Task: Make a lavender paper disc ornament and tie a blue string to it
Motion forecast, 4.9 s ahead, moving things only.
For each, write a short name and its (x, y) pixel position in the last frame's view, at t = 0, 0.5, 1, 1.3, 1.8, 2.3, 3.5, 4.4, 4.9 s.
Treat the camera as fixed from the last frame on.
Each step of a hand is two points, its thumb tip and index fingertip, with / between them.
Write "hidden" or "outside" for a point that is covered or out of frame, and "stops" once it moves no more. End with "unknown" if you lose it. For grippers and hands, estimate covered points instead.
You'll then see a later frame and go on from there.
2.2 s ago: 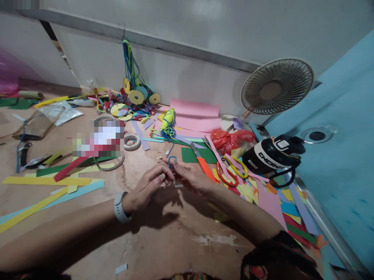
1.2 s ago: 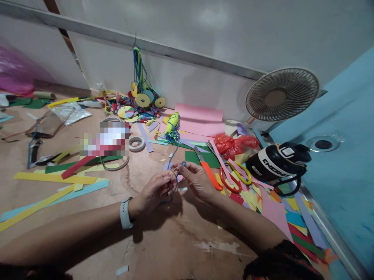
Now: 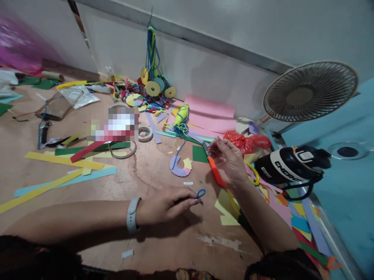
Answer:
blue string piece: (200, 194) (201, 196) (190, 171) (177, 146) (178, 149) (179, 152) (179, 155) stops
thin gold wire: hidden hidden hidden (182, 107) (198, 143) (192, 153) (188, 155) stops
left hand: (195, 204)/(202, 207) (196, 206)/(207, 210) (188, 180)/(195, 183) (182, 156)/(184, 162) (184, 152)/(186, 157) (180, 158)/(184, 160) (179, 160)/(179, 164) (179, 162)/(176, 169) (179, 161)/(175, 168)
right hand: (217, 141)/(217, 144) (169, 136)/(169, 136) (137, 120)/(138, 122) (180, 111)/(178, 113) (199, 148)/(194, 147) (192, 152)/(193, 156) (189, 155)/(190, 159) stops

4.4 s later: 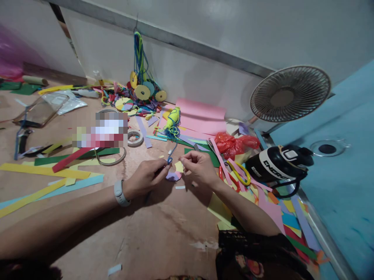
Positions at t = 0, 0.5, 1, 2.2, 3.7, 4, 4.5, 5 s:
blue string piece: (169, 161) (169, 160) (168, 163) (170, 165) (176, 167) (174, 171) (169, 161) (169, 164)
thin gold wire: (178, 159) (176, 161) (174, 165) (173, 171) (178, 163) (178, 163) (177, 157) (172, 167)
left hand: (169, 167)/(166, 175) (169, 166)/(165, 173) (168, 166)/(175, 156) (169, 170)/(172, 167) (178, 170)/(183, 173) (177, 172)/(181, 177) (172, 162)/(172, 164) (166, 164)/(170, 162)
right hand: (179, 158)/(181, 163) (177, 160)/(179, 165) (174, 168)/(176, 170) (174, 173)/(174, 175) (178, 156)/(181, 163) (180, 155)/(183, 162) (181, 153)/(184, 160) (172, 166)/(173, 168)

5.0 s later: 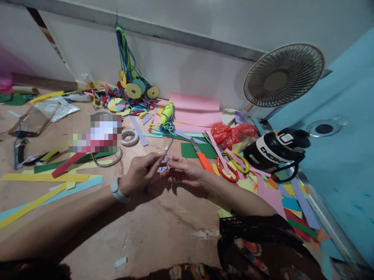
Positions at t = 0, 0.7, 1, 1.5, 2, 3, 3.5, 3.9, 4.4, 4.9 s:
blue string piece: (164, 159) (165, 159) (164, 159) (165, 160) (164, 159) (165, 163) (168, 162) (147, 180) (164, 164) (167, 160)
thin gold wire: (167, 163) (168, 162) (168, 160) (169, 162) (170, 160) (173, 161) (176, 158) (173, 153) (168, 159) (170, 160)
left hand: (161, 160)/(166, 158) (162, 163)/(166, 160) (161, 162)/(165, 158) (162, 165)/(167, 162) (162, 164)/(167, 161) (169, 165)/(171, 170) (170, 164)/(173, 165) (166, 157)/(170, 155) (171, 161)/(178, 161) (172, 165)/(176, 166)
right hand: (166, 162)/(168, 163) (169, 161)/(170, 165) (171, 158)/(173, 161) (169, 161)/(171, 164) (172, 157)/(176, 162) (176, 152)/(182, 156) (177, 148)/(183, 151) (181, 143)/(179, 146) (167, 177)/(158, 149) (175, 153)/(169, 159)

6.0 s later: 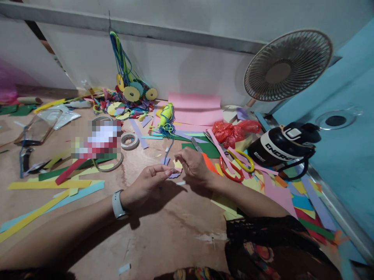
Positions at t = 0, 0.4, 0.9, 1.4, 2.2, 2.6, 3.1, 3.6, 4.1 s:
blue string piece: (172, 171) (167, 169) (173, 175) (170, 176) (172, 176) (173, 180) (175, 190) (186, 198) (184, 207)
thin gold wire: (176, 165) (175, 165) (178, 159) (180, 152) (170, 167) (171, 167) (172, 166) (176, 152) (169, 164)
left hand: (176, 173)/(179, 174) (172, 174)/(177, 173) (180, 178)/(175, 186) (176, 174)/(174, 183) (173, 171)/(173, 180) (175, 174)/(175, 183) (178, 183)/(176, 192) (182, 254)/(178, 242) (160, 152)/(164, 155)
right hand: (176, 156)/(175, 163) (173, 155)/(176, 164) (167, 164)/(173, 171) (184, 138)/(184, 147) (168, 164)/(163, 164) (169, 163)/(167, 162) (172, 157)/(171, 160) (175, 154)/(175, 157) (167, 163)/(171, 169)

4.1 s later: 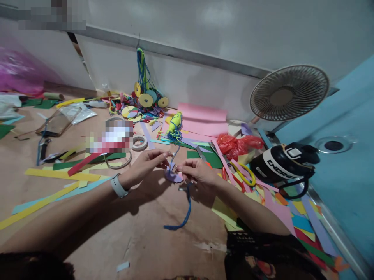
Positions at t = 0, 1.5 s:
left hand: (171, 155)/(173, 159) (139, 142)/(137, 143)

